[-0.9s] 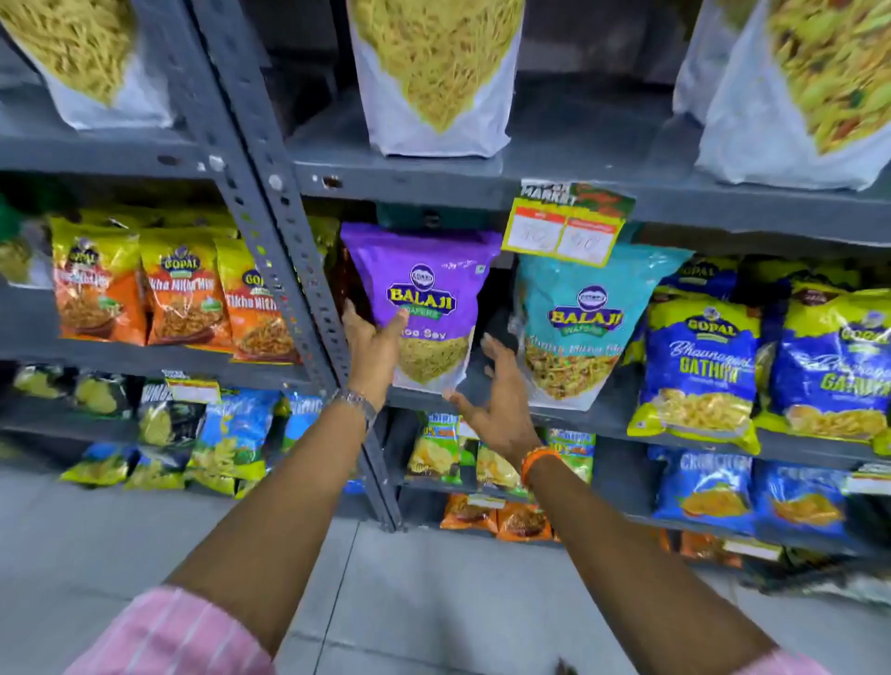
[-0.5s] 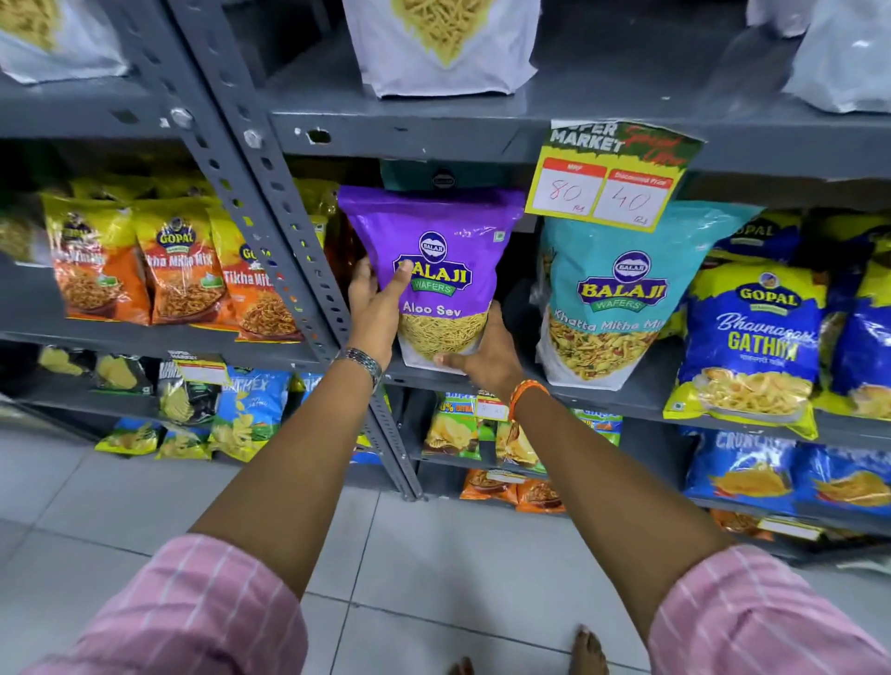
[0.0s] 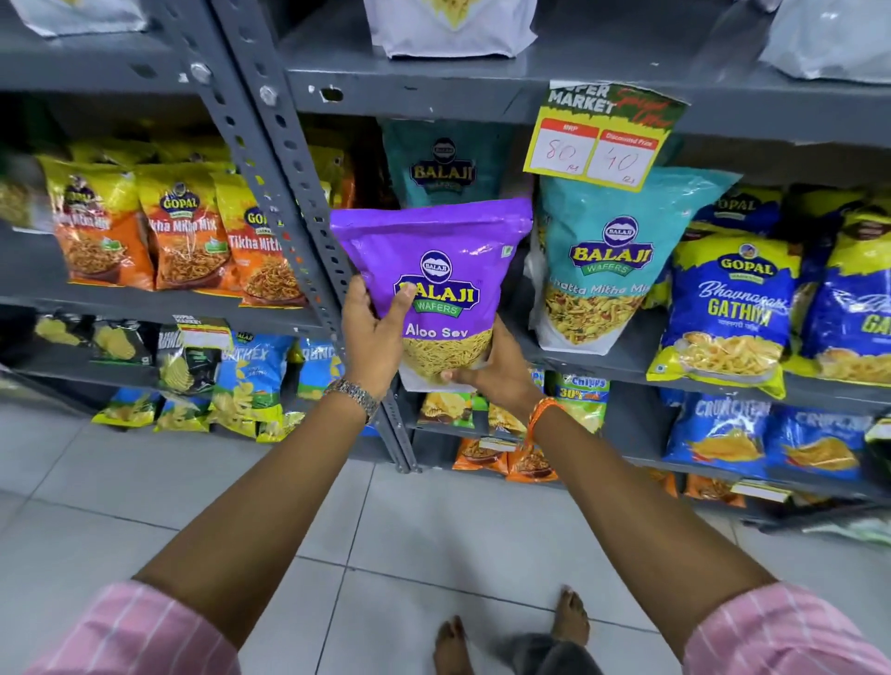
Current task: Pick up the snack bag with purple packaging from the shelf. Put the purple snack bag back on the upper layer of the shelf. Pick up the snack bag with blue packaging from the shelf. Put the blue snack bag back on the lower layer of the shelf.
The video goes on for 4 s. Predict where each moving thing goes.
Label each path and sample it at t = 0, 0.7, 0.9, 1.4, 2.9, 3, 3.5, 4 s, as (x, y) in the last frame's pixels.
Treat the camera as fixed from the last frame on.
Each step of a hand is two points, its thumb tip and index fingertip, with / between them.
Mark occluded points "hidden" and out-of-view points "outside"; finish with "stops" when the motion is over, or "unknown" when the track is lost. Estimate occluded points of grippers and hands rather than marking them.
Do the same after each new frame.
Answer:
purple Balaji Aloo Sev snack bag: (437, 295) (588, 71) outside outside outside stops
teal-blue Balaji Khatta Mitha Mix snack bag: (835, 35) (835, 35) (835, 35) (835, 35) outside outside outside (590, 306)
left hand: (410, 282)/(394, 275) outside unknown
right hand: (437, 378)/(466, 319) (582, 303)/(644, 195) (736, 57)/outside outside outside outside outside (638, 282)/(661, 238)

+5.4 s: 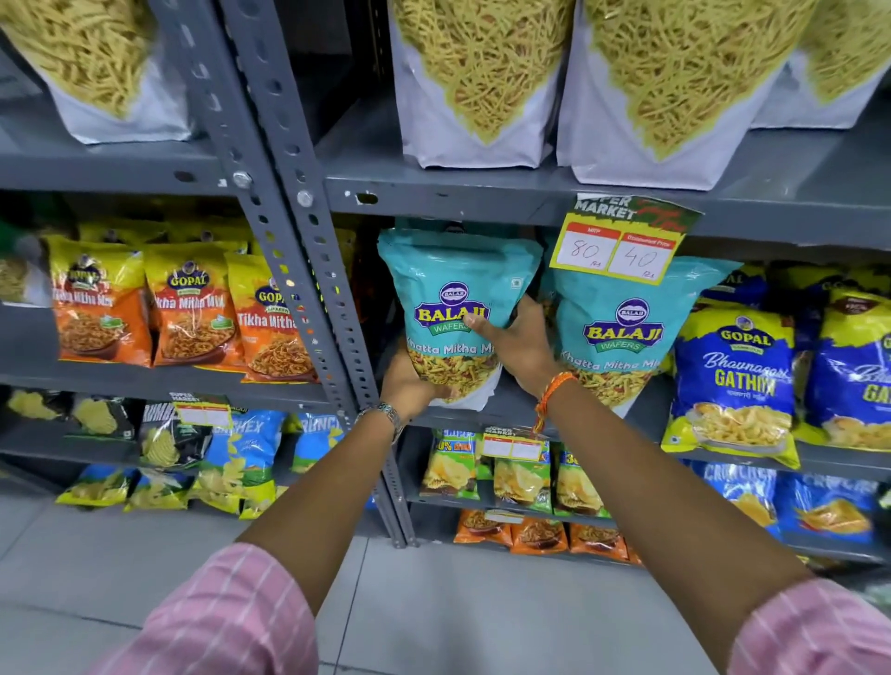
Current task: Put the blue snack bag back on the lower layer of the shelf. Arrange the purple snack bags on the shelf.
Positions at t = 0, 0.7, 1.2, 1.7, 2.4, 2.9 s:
purple Balaji Aloo Sev snack bag: (675, 63) (675, 63) outside outside outside outside
teal-blue Balaji Khatta Mitha Mix snack bag: (455, 323) (507, 299) stops
left hand: (463, 396)/(436, 349) (603, 243)/(566, 128) (680, 143)/(597, 46) (824, 143)/(769, 21) (871, 152)/(850, 19) (873, 155)/(835, 24)
right hand: (469, 320)/(484, 297) (781, 188)/outside (732, 34)/outside outside outside outside

